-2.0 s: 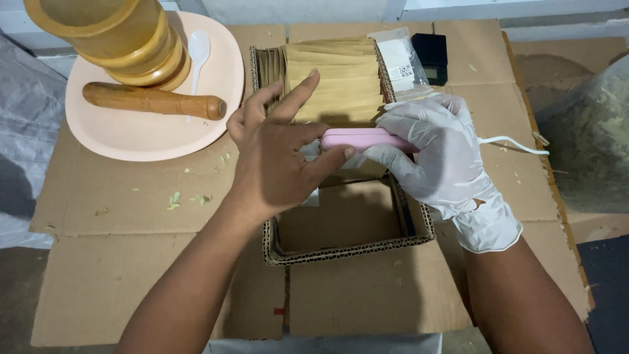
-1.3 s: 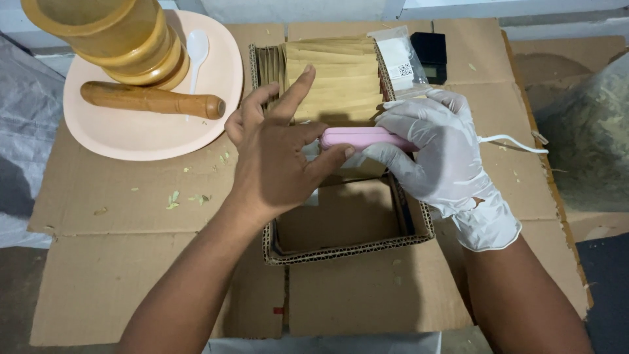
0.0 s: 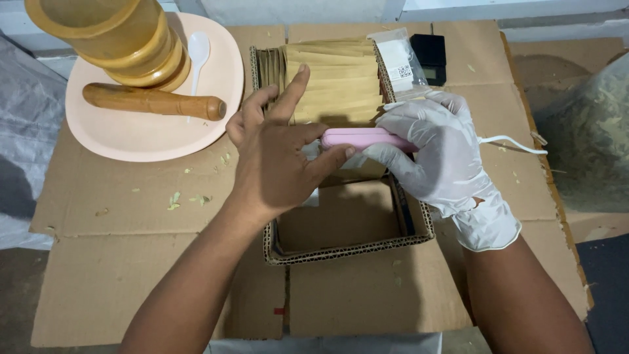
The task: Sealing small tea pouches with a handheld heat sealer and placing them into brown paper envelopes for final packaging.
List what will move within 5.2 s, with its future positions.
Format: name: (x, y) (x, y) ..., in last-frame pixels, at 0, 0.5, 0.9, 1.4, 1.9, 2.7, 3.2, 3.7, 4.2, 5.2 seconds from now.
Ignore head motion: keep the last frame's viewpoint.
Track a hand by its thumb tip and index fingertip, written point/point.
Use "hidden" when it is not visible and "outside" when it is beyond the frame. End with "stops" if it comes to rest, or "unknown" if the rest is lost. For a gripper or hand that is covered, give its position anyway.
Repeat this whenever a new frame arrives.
pink handheld heat sealer: (383, 140) (383, 139) (382, 139) (382, 139) (402, 120) (485, 121) (509, 122) (521, 112) (502, 113) (507, 152)
brown paper envelope: hidden hidden hidden hidden hidden (432, 164) (432, 164) (432, 164) (439, 146) (370, 146)
left hand: (350, 149)/(332, 147) (350, 149)/(330, 151) (350, 149)/(332, 150) (350, 157)/(339, 124) (351, 157)/(330, 98) (444, 138)/(458, 83) (484, 135)/(482, 119) (454, 143)/(441, 105) (437, 99)/(436, 94) (378, 166)/(357, 60)
right hand: (363, 146)/(377, 129) (362, 147)/(378, 129) (364, 149)/(377, 125) (368, 156)/(382, 119) (390, 147)/(398, 99) (460, 148)/(492, 125) (485, 141)/(509, 138) (497, 120)/(512, 119) (469, 128)/(472, 121) (406, 125)/(411, 91)

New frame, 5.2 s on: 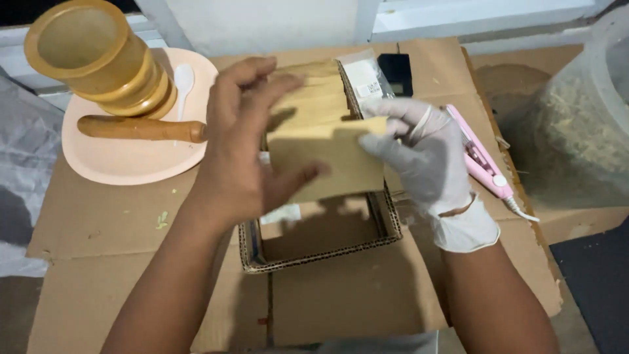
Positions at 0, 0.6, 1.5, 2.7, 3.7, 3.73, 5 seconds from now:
brown paper envelope: (327, 157) (310, 157) (315, 158) (321, 159) (313, 158) (313, 159) (322, 138)
left hand: (330, 174)/(303, 84) (311, 154)/(310, 152) (326, 180)/(315, 94) (316, 190)/(340, 141) (307, 178)/(331, 118) (307, 173)/(333, 119) (305, 175)/(293, 90)
right hand: (364, 136)/(366, 107) (343, 150)/(344, 120) (349, 145)/(352, 120) (342, 149)/(342, 124) (350, 151)/(339, 132) (342, 153)/(335, 137) (340, 155)/(348, 109)

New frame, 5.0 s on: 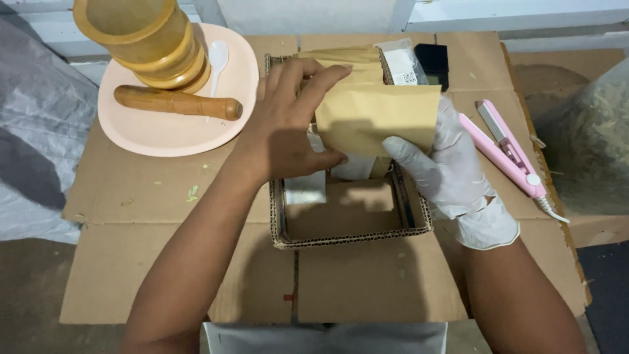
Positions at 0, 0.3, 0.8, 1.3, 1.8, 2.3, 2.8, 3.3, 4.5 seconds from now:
brown paper envelope: (377, 119) (357, 109) (352, 114) (350, 120) (357, 109) (346, 153) (341, 150) (336, 153) (346, 155)
left hand: (345, 159)/(345, 71) (347, 157)/(337, 69) (338, 152)/(333, 76) (344, 159)/(338, 86) (356, 174)/(324, 63) (374, 198)/(333, 105) (365, 170)/(320, 137) (358, 168)/(322, 133) (373, 170)/(326, 138)
right hand: (389, 139)/(400, 93) (351, 138)/(337, 89) (356, 133)/(345, 112) (349, 140)/(332, 124) (384, 118)/(373, 107) (351, 160)/(389, 173) (344, 162)/(375, 172) (334, 181)/(353, 175) (368, 148)/(370, 146)

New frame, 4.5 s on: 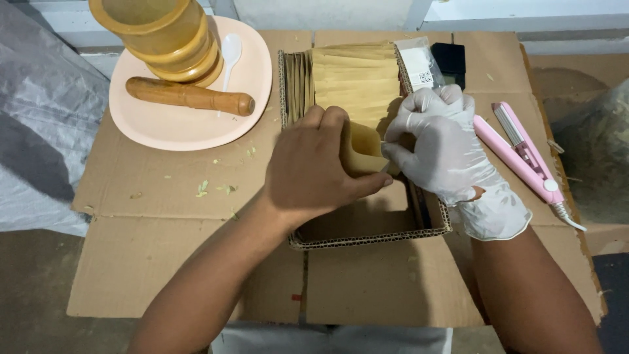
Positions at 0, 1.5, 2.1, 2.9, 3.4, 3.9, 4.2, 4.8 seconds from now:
white tea pouch: hidden (388, 98) (381, 103) (376, 113) (376, 115) (368, 127) (365, 132) hidden
right hand: (384, 149)/(387, 147) (405, 107)/(414, 88) (375, 133)/(395, 100) (385, 129)/(393, 109) (385, 137)/(401, 90) (381, 147)/(382, 109) (377, 154)/(372, 123) (366, 162)/(363, 132)

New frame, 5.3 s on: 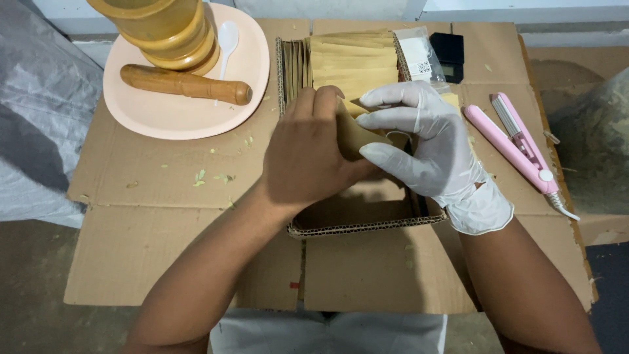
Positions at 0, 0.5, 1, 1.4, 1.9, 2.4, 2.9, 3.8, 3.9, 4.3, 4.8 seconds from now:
right hand: (368, 149)/(363, 120) (367, 147)/(364, 121) (407, 101)/(385, 84) (406, 112)/(391, 79) (370, 148)/(360, 88) (394, 126)/(396, 77) (378, 149)/(359, 104) (372, 141)/(367, 88) (372, 139)/(363, 90) (364, 144)/(359, 91) (372, 124)/(367, 100)

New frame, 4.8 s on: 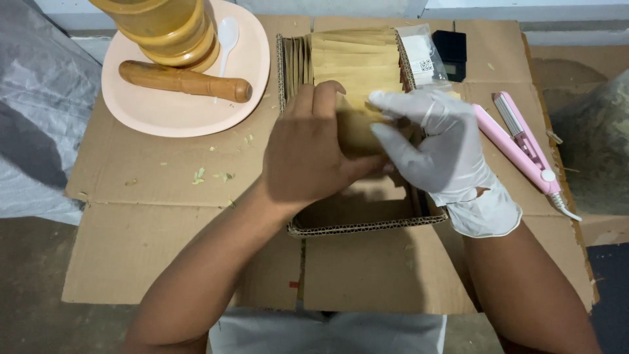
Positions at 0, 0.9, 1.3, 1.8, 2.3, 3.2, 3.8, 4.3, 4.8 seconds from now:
brown paper envelope: (361, 131) (381, 128) (364, 136) (370, 134) (371, 133) (377, 131) (375, 133) (375, 130) (369, 128)
left hand: (390, 164)/(338, 109) (364, 159)/(347, 88) (362, 169)/(351, 86) (350, 158)/(346, 74) (300, 102)/(322, 56) (362, 161)/(372, 82) (353, 109)/(365, 100) (344, 125)/(343, 91) (371, 179)/(355, 83)
right hand: (375, 122)/(370, 98) (405, 99)/(397, 92) (373, 115)/(369, 107) (391, 110)/(385, 100) (392, 113)/(384, 99) (390, 117)/(394, 88) (392, 116)/(398, 98) (386, 115)/(391, 92) (373, 137)/(374, 100)

